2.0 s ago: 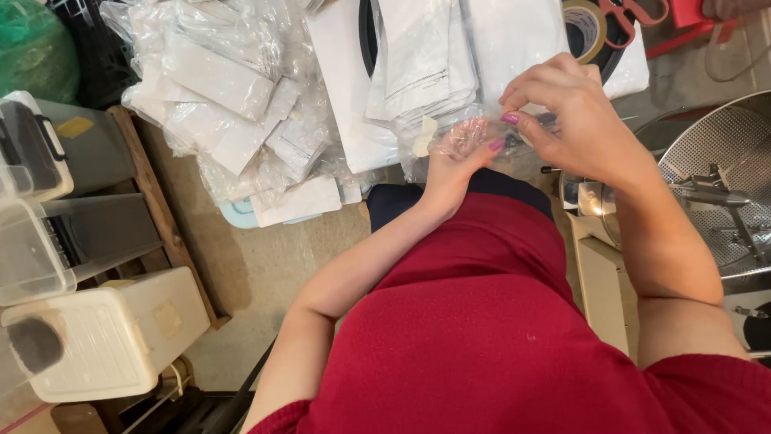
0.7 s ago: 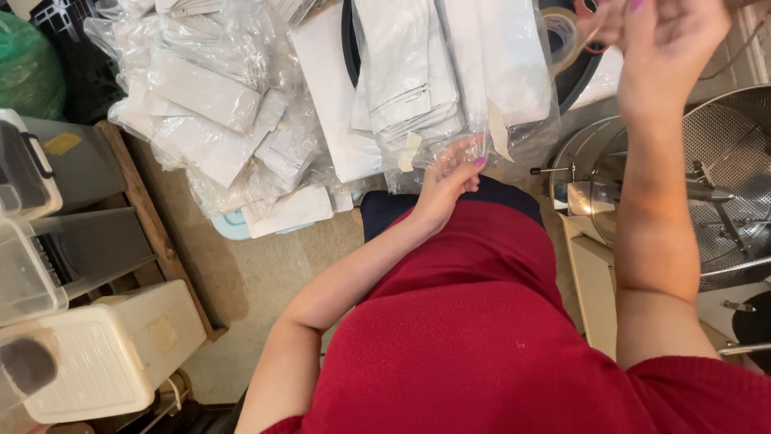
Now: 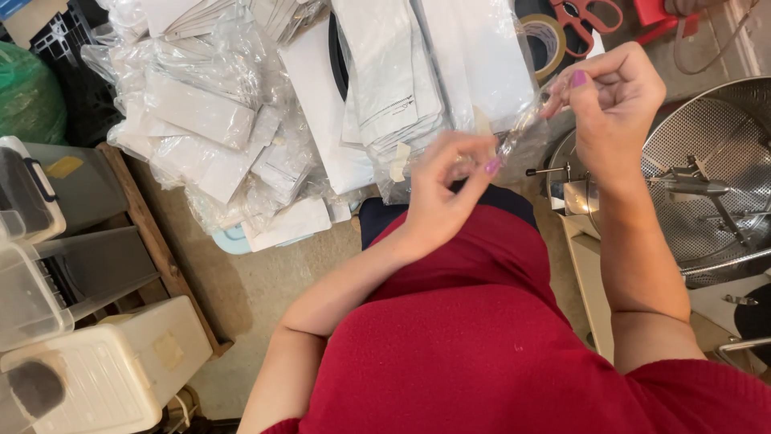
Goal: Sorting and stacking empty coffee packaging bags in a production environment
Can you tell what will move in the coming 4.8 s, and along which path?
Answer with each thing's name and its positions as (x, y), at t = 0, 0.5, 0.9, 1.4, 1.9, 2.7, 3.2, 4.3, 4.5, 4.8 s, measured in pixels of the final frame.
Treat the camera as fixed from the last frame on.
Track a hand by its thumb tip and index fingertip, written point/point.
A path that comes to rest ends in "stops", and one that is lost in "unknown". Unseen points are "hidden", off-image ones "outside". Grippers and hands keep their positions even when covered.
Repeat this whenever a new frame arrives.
strip of clear tape: (523, 124) (490, 151) (524, 148) (622, 80) hidden hidden hidden hidden hidden hidden
left hand: (498, 166)/(499, 144) (488, 134)/(495, 131) (515, 150)/(529, 128) (493, 164)/(523, 140) (490, 173)/(509, 151) (477, 187)/(481, 181) (489, 157)/(475, 155) (518, 142)/(507, 127) (511, 135)/(510, 130) (517, 137)/(517, 137)
right hand: (575, 70)/(583, 79) (500, 177)/(504, 169) (537, 140)/(543, 141) (635, 70)/(635, 65) (603, 76)/(594, 74) (604, 69)/(604, 74) (504, 148)/(502, 149) (526, 133)/(520, 134) (526, 137)/(521, 134) (530, 122)/(528, 124)

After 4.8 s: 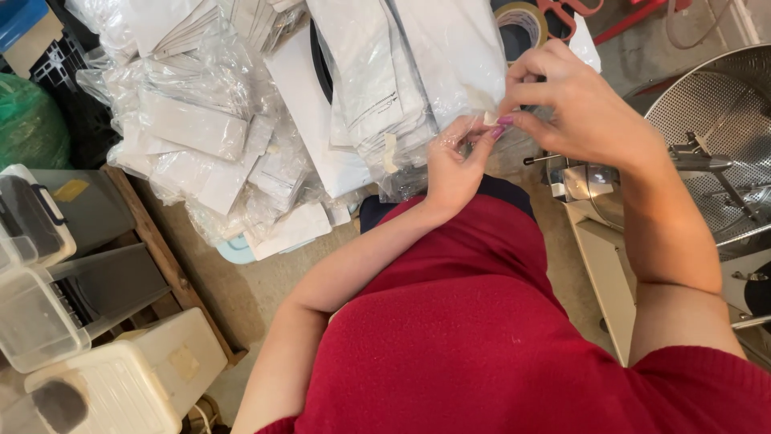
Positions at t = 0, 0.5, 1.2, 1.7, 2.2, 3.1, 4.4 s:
left hand: (496, 130)/(496, 131) (496, 137)/(493, 134) (480, 139)/(486, 136) (490, 137)/(482, 132) (499, 138)/(481, 134) (493, 138)/(477, 132) (509, 153)/(503, 127)
right hand: (506, 114)/(504, 117) (505, 117)/(499, 118) (518, 132)/(518, 134) (505, 146)/(512, 125) (499, 131)/(507, 132) (511, 137)/(518, 115) (520, 117)/(523, 122)

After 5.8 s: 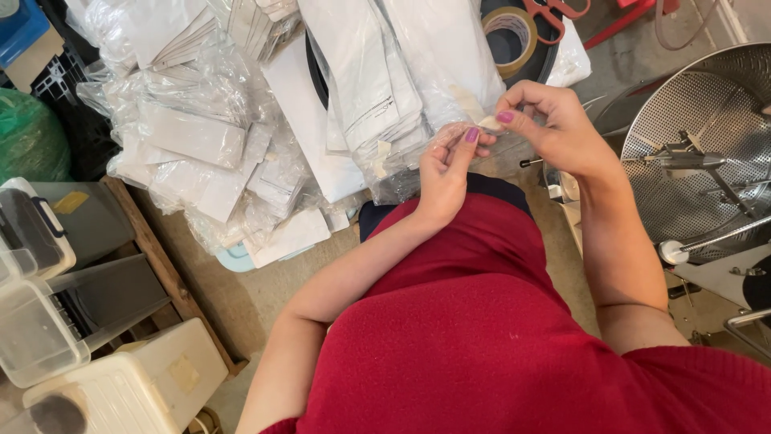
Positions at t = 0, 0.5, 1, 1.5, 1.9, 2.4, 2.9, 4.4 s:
clear plastic pack of white coffee bags: (404, 72) (405, 73) (406, 73) (404, 71) (401, 64) (403, 73) (395, 84) (397, 101)
left hand: (475, 131)/(485, 133) (476, 133)/(484, 130) (492, 134)/(494, 131) (489, 137)/(490, 141) (487, 139)/(487, 137) (472, 184)/(478, 176) (374, 175)/(375, 175) (363, 192)/(366, 197)
right hand: (501, 112)/(501, 119) (503, 121)/(502, 125) (502, 122)/(503, 128) (504, 112)/(501, 118) (500, 110)/(498, 111) (540, 93)/(528, 98) (418, 166)/(406, 153) (423, 175)/(380, 185)

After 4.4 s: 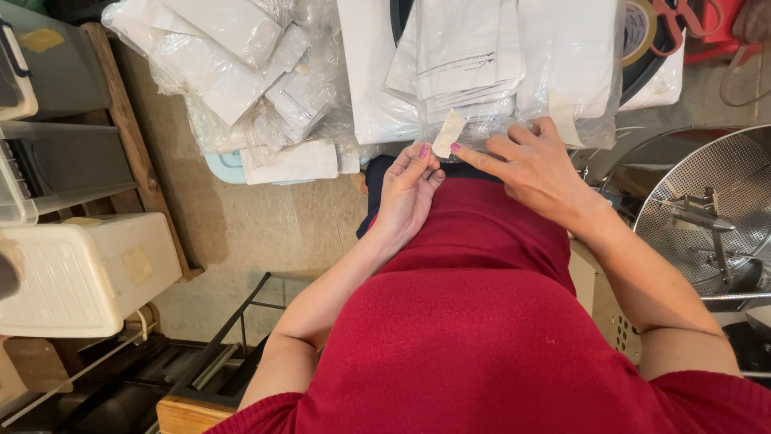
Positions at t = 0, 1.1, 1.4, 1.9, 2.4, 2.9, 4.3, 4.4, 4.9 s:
clear plastic pack of white coffee bags: (518, 60) (518, 48) (515, 46) (517, 38) (516, 47) (515, 47) (517, 47) stops
left hand: (426, 149)/(426, 154) (458, 145)/(456, 132) (469, 140)/(452, 140) (462, 135)/(450, 147) (466, 141)/(445, 155) (465, 137)/(455, 129) (470, 141)/(461, 145) (468, 143)/(455, 152) (471, 141)/(467, 130)
right hand: (503, 152)/(454, 147) (462, 133)/(472, 128) (462, 130)/(472, 126) (462, 134)/(484, 125) (458, 115)/(481, 133) (466, 123)/(468, 112) (466, 123)/(471, 121) (458, 126)/(465, 128) (469, 120)/(468, 111)

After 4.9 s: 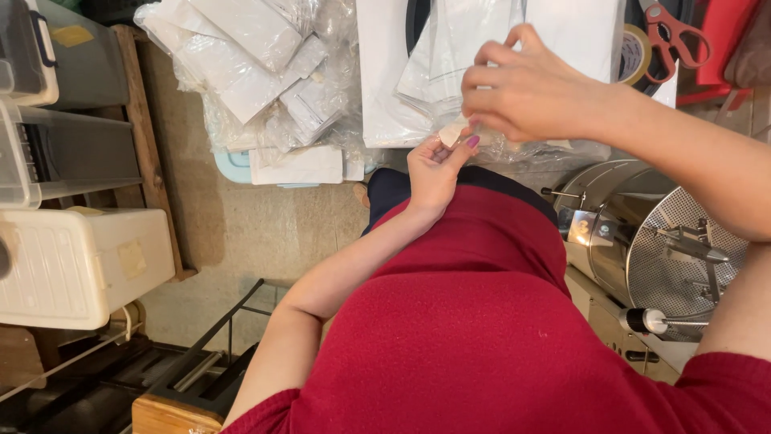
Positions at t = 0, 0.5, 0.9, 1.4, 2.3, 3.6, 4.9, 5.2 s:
clear plastic pack of white coffee bags: (524, 54) (522, 56) (521, 55) (520, 58) (524, 28) (524, 26) (368, 56) (413, 66)
left hand: (474, 141)/(471, 131) (472, 144)/(464, 144) (471, 142)/(465, 138) (472, 145)/(466, 142) (462, 161)/(433, 119) (419, 103)/(430, 101) (342, 121)/(350, 107) (359, 108)/(370, 100)
right hand: (473, 118)/(473, 109) (465, 123)/(470, 127) (466, 117)/(474, 113) (466, 114)/(481, 128) (588, 57)/(589, 51) (639, 61)/(612, 45) outside/(517, 3) outside/(531, 2)

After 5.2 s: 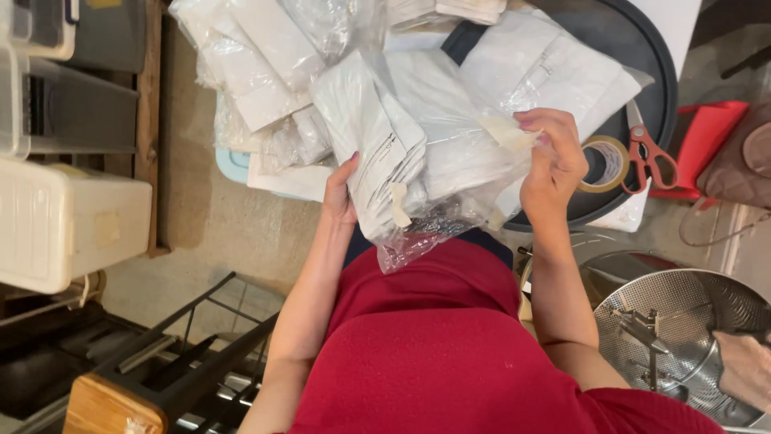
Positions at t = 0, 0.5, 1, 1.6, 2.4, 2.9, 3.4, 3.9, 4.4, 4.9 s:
clear plastic pack of white coffee bags: (416, 139) (520, 107) (510, 128) (503, 111) (506, 110) (510, 112) (511, 106) (511, 139) (488, 133) (265, 42)
left hand: (361, 155)/(373, 147) (440, 133)/(459, 111) (455, 131)/(468, 116) (437, 148)/(427, 116) (443, 150)/(430, 117) (449, 144)/(433, 114) (474, 110)/(441, 104) (473, 143)/(449, 105) (414, 140)/(407, 100) (228, 64)/(215, 43)
right hand: (546, 130)/(523, 129) (679, 209)/(667, 183) (548, 234)/(542, 242) (546, 135)/(580, 136) (551, 143)/(560, 167) (575, 166)/(566, 162) (546, 149)/(548, 151) (532, 220)/(547, 196) (518, 206)/(538, 238) (322, 79)/(330, 79)

